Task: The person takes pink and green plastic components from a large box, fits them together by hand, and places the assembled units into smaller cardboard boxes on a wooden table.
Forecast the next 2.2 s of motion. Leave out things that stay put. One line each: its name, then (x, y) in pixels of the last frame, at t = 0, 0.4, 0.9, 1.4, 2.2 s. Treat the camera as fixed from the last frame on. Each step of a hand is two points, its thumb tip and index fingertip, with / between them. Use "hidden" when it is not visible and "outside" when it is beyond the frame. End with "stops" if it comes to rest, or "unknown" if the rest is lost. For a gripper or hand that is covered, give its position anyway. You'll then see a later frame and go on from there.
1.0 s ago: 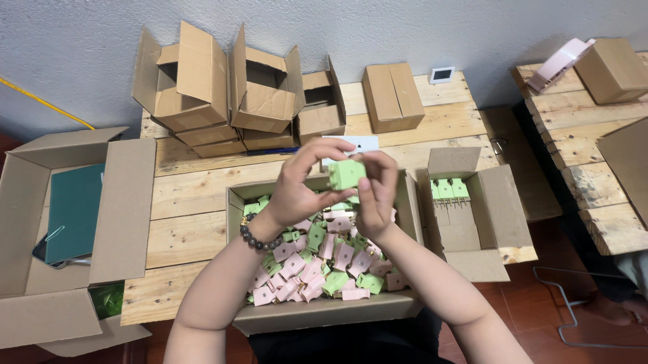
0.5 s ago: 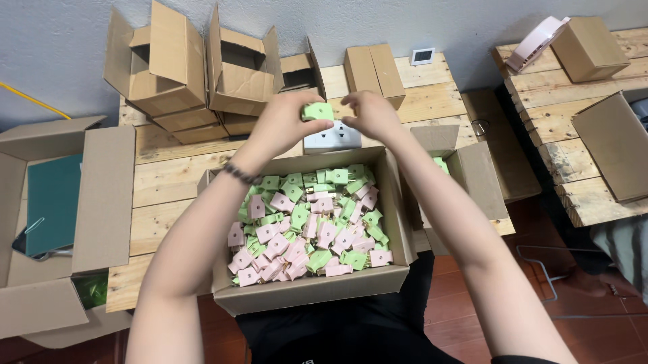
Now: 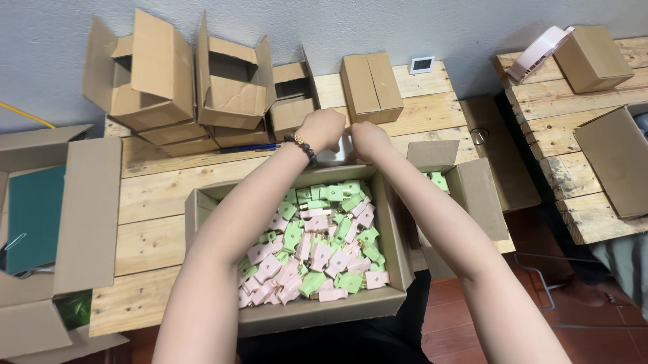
green plastic plug: (327, 135) (335, 132) (342, 130) hidden hidden
left hand: (336, 147)/(334, 133) (342, 149)/(343, 145) (343, 139)/(344, 127) (320, 141)/(323, 127) (318, 149)/(319, 139)

